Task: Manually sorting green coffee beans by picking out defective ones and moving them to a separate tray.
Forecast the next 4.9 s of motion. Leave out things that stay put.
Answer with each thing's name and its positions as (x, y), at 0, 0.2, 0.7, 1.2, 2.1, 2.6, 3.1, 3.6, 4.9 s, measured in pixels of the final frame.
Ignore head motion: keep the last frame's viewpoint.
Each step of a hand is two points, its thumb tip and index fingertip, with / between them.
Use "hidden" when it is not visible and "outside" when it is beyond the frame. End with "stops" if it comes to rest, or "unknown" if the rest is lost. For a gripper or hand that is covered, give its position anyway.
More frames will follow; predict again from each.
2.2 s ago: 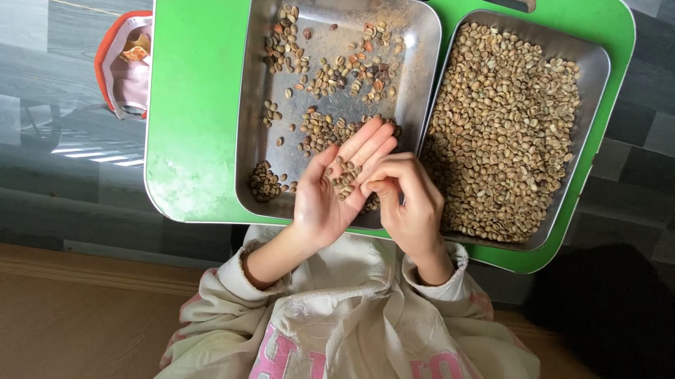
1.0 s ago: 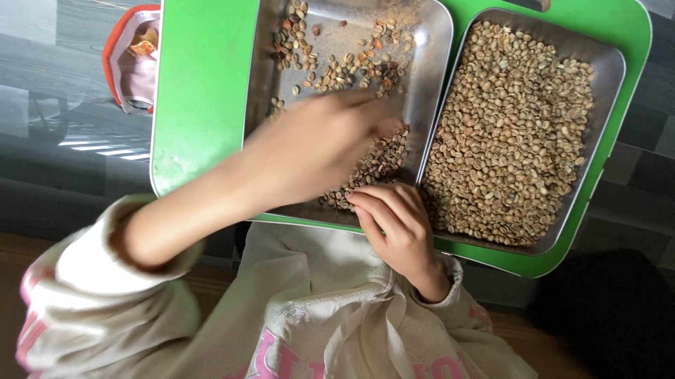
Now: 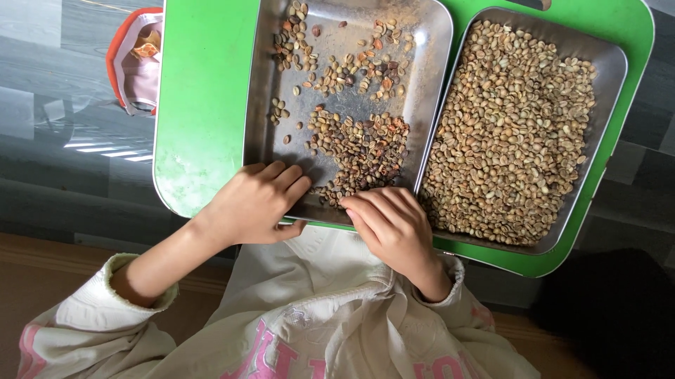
handful of green coffee beans: hidden hidden hidden hidden (341, 188) (335, 185) (333, 181) stops
left hand: (304, 216)/(299, 182) (306, 218)/(300, 185) (297, 202)/(277, 207) (306, 178)/(275, 188) (338, 148)/(384, 124) (325, 143)/(366, 112) (314, 141)/(358, 108) stops
right hand: (349, 207)/(340, 201) (347, 207)/(338, 201) (346, 207)/(338, 200) (349, 208)/(339, 202) (362, 179)/(352, 175) (360, 176)/(353, 173) (338, 209)/(333, 191) (331, 206)/(324, 193) (355, 186)/(352, 180)

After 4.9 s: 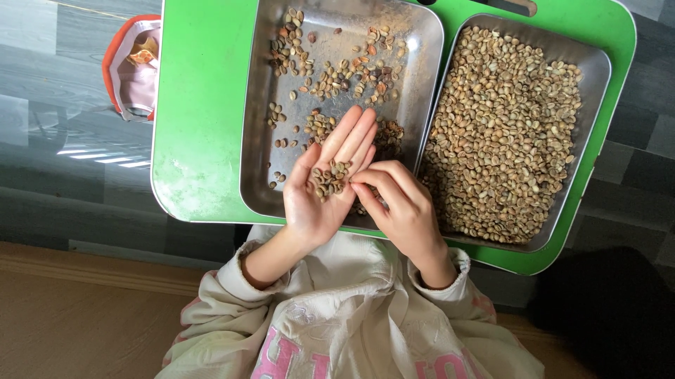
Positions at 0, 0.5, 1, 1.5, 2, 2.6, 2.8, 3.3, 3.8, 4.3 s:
handful of green coffee beans: (329, 180) (329, 179) (330, 179) (348, 185) (368, 192) (534, 189) (548, 192) hidden hidden hidden
left hand: (315, 144)/(356, 109) (324, 143)/(356, 109) (311, 140)/(351, 135) (360, 160)/(363, 205) (343, 169)/(399, 176) (256, 164)/(274, 154) (264, 175)/(288, 146) (264, 159)/(286, 132) (280, 143)/(292, 136) (327, 177)/(359, 166)
right hand: (356, 184)/(352, 177) (368, 179)/(367, 175) (395, 162)/(397, 155) (380, 180)/(354, 187) (394, 178)/(372, 165) (563, 192)/(574, 166) (588, 200)/(592, 174) (567, 193)/(559, 176) (535, 190)/(515, 174) (412, 200)/(396, 155)

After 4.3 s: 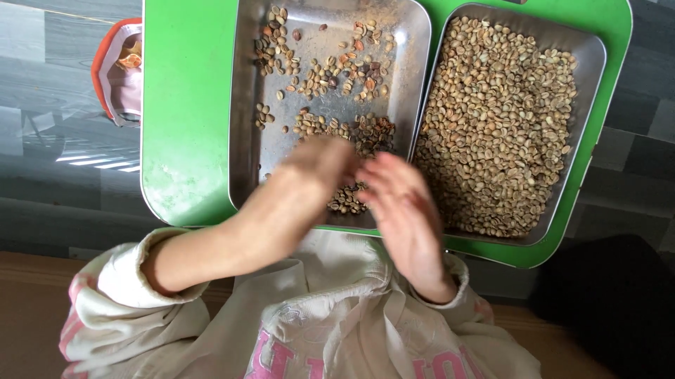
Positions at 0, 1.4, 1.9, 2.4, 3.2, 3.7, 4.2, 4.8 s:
left hand: (314, 178)/(346, 165) (309, 158)/(315, 143) (295, 100)/(300, 97) (317, 166)/(315, 167) (306, 218)/(301, 196) (302, 205)/(291, 207) (301, 180)/(278, 209) (305, 137)/(301, 163)
right hand: (400, 198)/(383, 154) (494, 173)/(479, 158) (495, 173)/(480, 159) (498, 176)/(480, 160) (476, 176)/(458, 164) (445, 184)/(425, 173) (435, 184)/(416, 175) (400, 194)/(381, 189)

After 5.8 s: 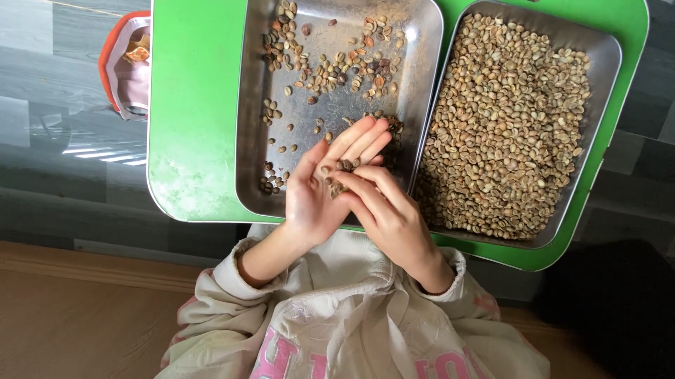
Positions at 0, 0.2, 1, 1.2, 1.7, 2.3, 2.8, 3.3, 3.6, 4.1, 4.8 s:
handful of green coffee beans: (340, 176) (338, 175) (341, 169) (338, 170) (327, 173) (329, 175) (333, 176) (322, 170) (322, 186) hidden hidden
left hand: (324, 141)/(370, 118) (324, 142)/(372, 118) (322, 142)/(367, 117) (319, 142)/(365, 116) (299, 141)/(343, 112) (299, 141)/(340, 103) (311, 146)/(352, 102) (297, 141)/(329, 111) (291, 151)/(313, 192) (377, 191)/(419, 199) (278, 185)/(319, 153)
right hand: (340, 192)/(334, 174) (337, 189)/(333, 182) (333, 193)/(326, 182) (329, 192)/(327, 179) (372, 189)/(369, 180) (355, 184)/(353, 172) (350, 182)/(348, 174) (373, 183)/(367, 174) (369, 182)/(346, 146) (379, 176)/(354, 147) (536, 162)/(533, 138)

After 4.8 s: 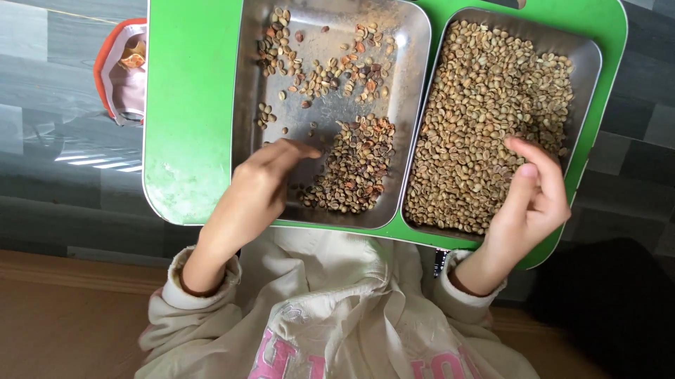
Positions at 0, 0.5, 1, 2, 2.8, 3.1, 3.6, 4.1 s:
left hand: (273, 190)/(314, 157) (312, 176)/(324, 142) (295, 167)/(328, 145) (321, 156)/(323, 152) (329, 161)/(330, 158) (326, 160)/(326, 159) (348, 159)/(351, 166) (349, 165)/(353, 170)
right hand: (525, 163)/(522, 140) (523, 163)/(516, 142) (517, 162)/(508, 145) (511, 160)/(492, 146) (508, 162)/(488, 145) (506, 165)/(487, 149) (364, 189)/(335, 160) (361, 181)/(340, 156)

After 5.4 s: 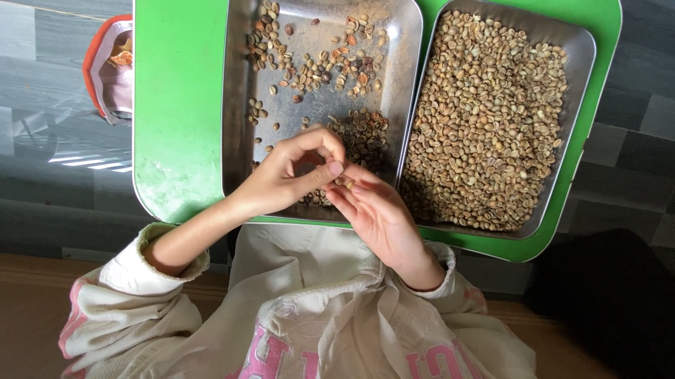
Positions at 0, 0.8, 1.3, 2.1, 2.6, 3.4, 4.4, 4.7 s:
few green coffee beans: (342, 181) (341, 178) hidden hidden (482, 174) hidden hidden hidden
left hand: (339, 165)/(344, 167) (338, 166)/(332, 163) (349, 178)/(334, 180) (351, 174)/(331, 171) (268, 77)/(275, 73) (254, 108)/(262, 105) (282, 121)/(284, 115) (285, 117)/(290, 115)
right hand: (356, 189)/(335, 161) (351, 187)/(338, 157) (350, 187)/(336, 160) (350, 192)/(337, 165) (475, 190)/(483, 168) (498, 164)/(482, 155) (487, 160)/(473, 155) (487, 163)/(473, 158)

